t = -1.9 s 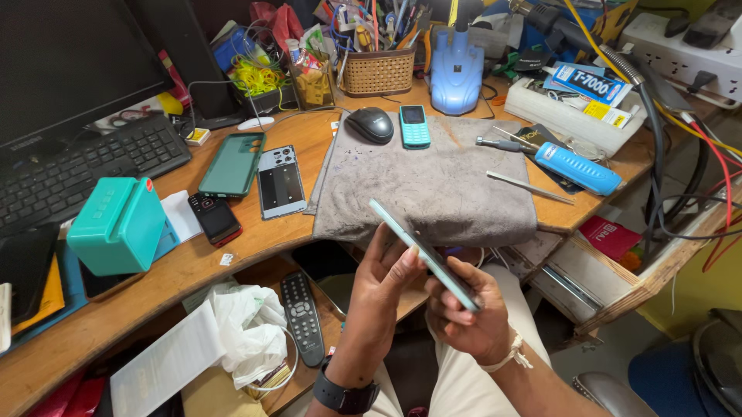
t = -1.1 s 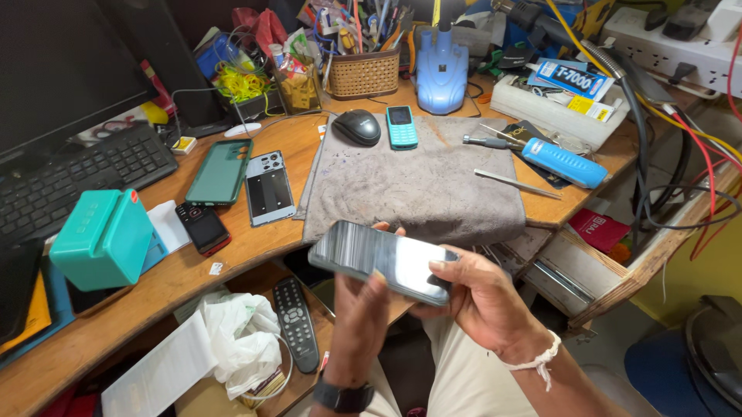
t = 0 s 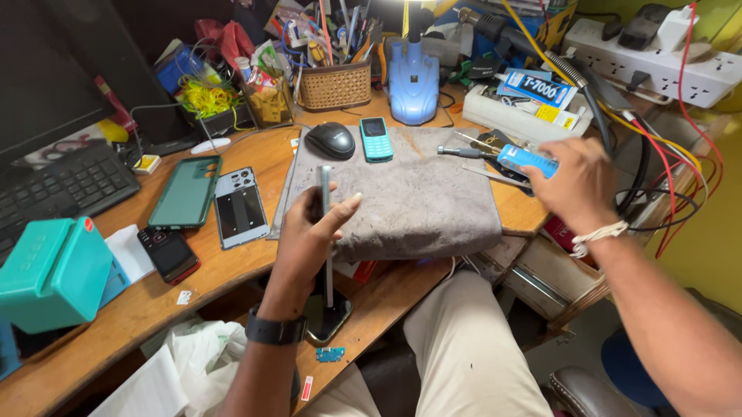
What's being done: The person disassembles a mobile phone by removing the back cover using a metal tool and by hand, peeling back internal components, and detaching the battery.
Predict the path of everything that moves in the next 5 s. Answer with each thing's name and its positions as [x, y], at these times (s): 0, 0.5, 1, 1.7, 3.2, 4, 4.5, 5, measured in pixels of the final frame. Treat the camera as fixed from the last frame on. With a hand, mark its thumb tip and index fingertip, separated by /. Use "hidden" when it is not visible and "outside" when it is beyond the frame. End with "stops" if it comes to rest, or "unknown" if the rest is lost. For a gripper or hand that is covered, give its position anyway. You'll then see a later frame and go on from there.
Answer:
light blue smartphone with open back: [327, 232] [354, 205] [356, 180] [365, 190] [396, 155] [389, 161] stops
blue electric glue remover tool: [545, 166] [541, 166] [519, 156] [575, 89] [603, 100] stops
flat black packet with gold lettering: [506, 148] [506, 148] [504, 140] [543, 98] [556, 97] stops
small metal SIM ejector pin: hidden hidden hidden hidden [504, 151] [388, 124] stops
left hand: [356, 200]/[339, 187] [379, 193]/[362, 200] [377, 170]/[362, 179] [388, 182]/[361, 170] [428, 166]/[385, 132] [417, 174]/[376, 137] stops
right hand: [525, 166]/[541, 152] [519, 174]/[521, 157] [494, 167]/[518, 130] [530, 91]/[553, 51] [510, 155]/[510, 156] [397, 125]/[393, 119] stops

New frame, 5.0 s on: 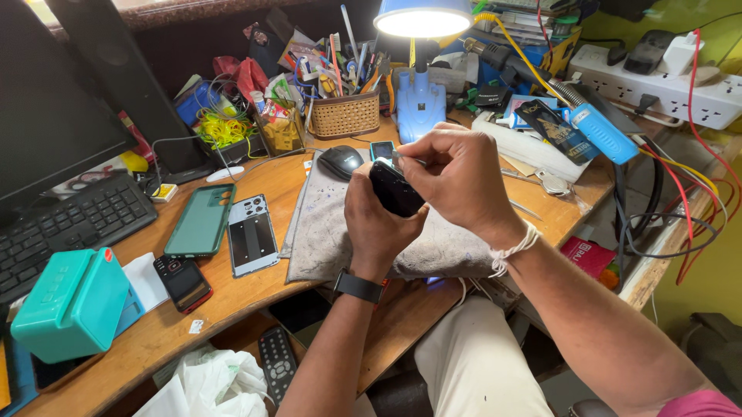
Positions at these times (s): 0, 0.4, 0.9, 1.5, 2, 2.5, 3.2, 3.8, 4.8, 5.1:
light blue smartphone with open back: [395, 189] [395, 190] [394, 190] [399, 192] [399, 193] [404, 195] [412, 192] [379, 219] [384, 215] [379, 219]
small metal SIM ejector pin: [395, 156] [396, 159] [400, 162] [398, 166] [401, 167] [410, 171] [455, 178] hidden hidden [445, 163]
left hand: [425, 201]/[382, 167] [425, 198]/[385, 168] [419, 192]/[387, 168] [426, 203]/[383, 170] [423, 197]/[386, 175] [427, 205]/[386, 173] [432, 205]/[403, 163] [403, 222]/[404, 177] [405, 232]/[407, 178] [403, 230]/[399, 182]
right hand: [400, 160]/[400, 155] [401, 164]/[400, 157] [405, 162]/[404, 155] [406, 165]/[401, 160] [409, 168]/[411, 163] [418, 165]/[413, 165] [459, 182]/[461, 179] [427, 193]/[432, 179] [431, 187]/[428, 186] [431, 188]/[422, 190]

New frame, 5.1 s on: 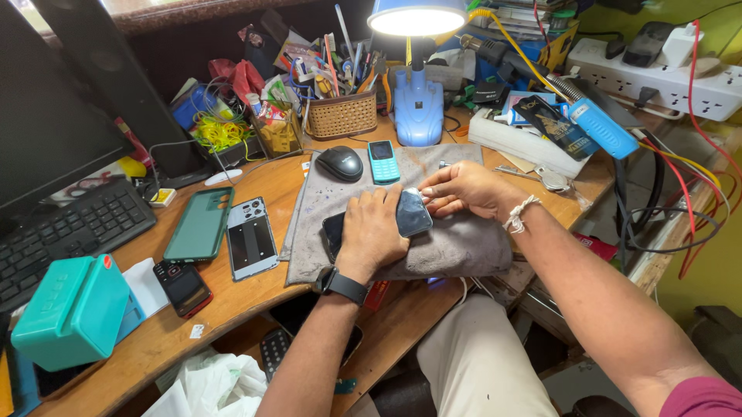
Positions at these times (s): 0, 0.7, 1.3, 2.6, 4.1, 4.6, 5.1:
light blue smartphone with open back: [378, 224] [374, 220] [257, 340] [337, 241] [372, 220] stops
small SIM card tray: [417, 191] [431, 188] [331, 185] stops
gray precision screwdriver: [447, 175] [447, 175] [447, 175] [447, 175] [466, 139] [448, 195] [456, 186]
left hand: [403, 233]/[397, 185] [401, 236]/[389, 181] [252, 308]/[257, 275] [281, 207]/[338, 180] [323, 198]/[353, 192] [334, 198]/[351, 191] [308, 201]/[347, 186]
right hand: [429, 190]/[421, 192] [439, 184]/[434, 186] [369, 165]/[374, 161] [410, 268]/[379, 232] [457, 155]/[452, 122] [444, 202]/[458, 166] [449, 194]/[465, 161]

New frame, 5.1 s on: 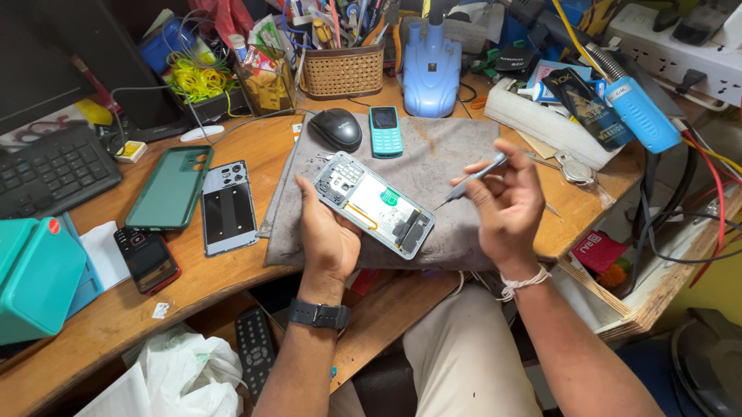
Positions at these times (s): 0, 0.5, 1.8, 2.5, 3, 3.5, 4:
gray precision screwdriver: [474, 177] [488, 175] [463, 165] stops
left hand: [296, 179]/[343, 162] [272, 195]/[342, 167] [268, 200]/[338, 169] stops
right hand: [465, 185]/[489, 148] [470, 177]/[475, 157] [382, 260]/[397, 176] [384, 265]/[403, 172] [383, 266]/[405, 171] [382, 265]/[417, 166] [382, 265]/[417, 168]

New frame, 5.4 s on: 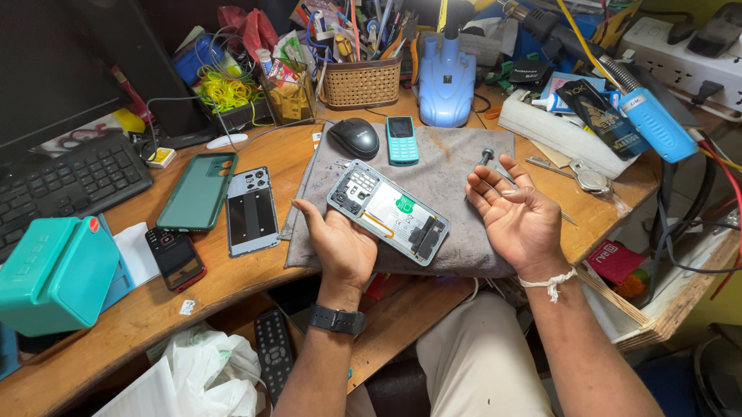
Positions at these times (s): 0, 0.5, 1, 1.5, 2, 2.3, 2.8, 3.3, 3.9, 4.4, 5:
light blue smartphone with open back: [388, 213] [390, 213] [387, 214] [386, 213] [386, 214] [386, 216] [423, 226] [498, 357] [499, 410] [491, 406] [499, 408]
left hand: [293, 202]/[353, 174] [294, 203]/[353, 178] [292, 203]/[349, 172] [291, 205]/[346, 173] [292, 205]/[345, 174] [291, 206]/[345, 176] [423, 262]/[385, 172] outside/[475, 331] outside/[500, 403] [482, 413]/[488, 406] outside/[487, 404]
right hand: [512, 190]/[504, 161] [448, 207]/[446, 201] [445, 223]/[447, 218] [445, 221]/[449, 221] [456, 210]/[460, 215] [471, 185]/[472, 214] [437, 282]/[432, 199] [442, 365]/[446, 312] [441, 398]/[443, 377] [437, 404]/[449, 387] outside/[439, 382]

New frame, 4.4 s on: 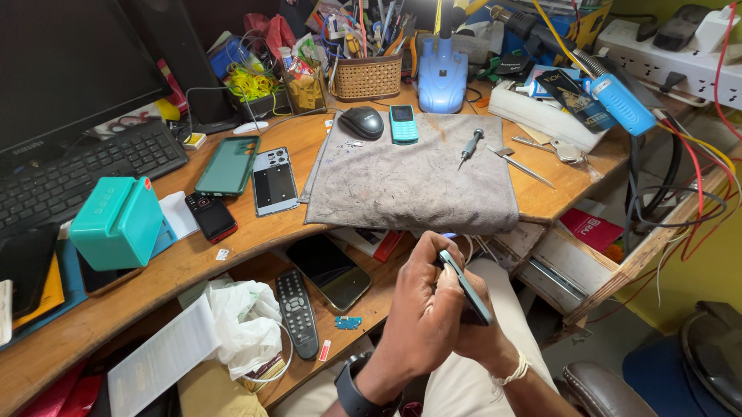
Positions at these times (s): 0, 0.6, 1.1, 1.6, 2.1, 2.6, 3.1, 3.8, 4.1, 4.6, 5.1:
light blue smartphone with open back: [466, 288] [473, 293] [481, 292] [474, 296] [483, 298] [485, 309] [432, 283] [411, 135] [415, 122] [423, 120] [425, 111]
left hand: [453, 268]/[459, 267] [454, 268]/[457, 264] [467, 282]/[474, 268] [469, 289]/[468, 280] [472, 278]/[470, 271] [463, 276]/[469, 274] [500, 348]/[487, 323] [428, 139]/[427, 124] [438, 135]/[442, 107] [449, 129]/[449, 110] [453, 136]/[457, 119]
right hand: [427, 308]/[436, 294] [421, 325]/[430, 297] [432, 320]/[436, 294] [425, 321]/[434, 296] [425, 338]/[430, 306] [430, 314]/[403, 303] [426, 275]/[405, 245] [411, 92]/[390, 96] [395, 91]/[377, 106] [407, 93]/[390, 108] [419, 84]/[400, 93]

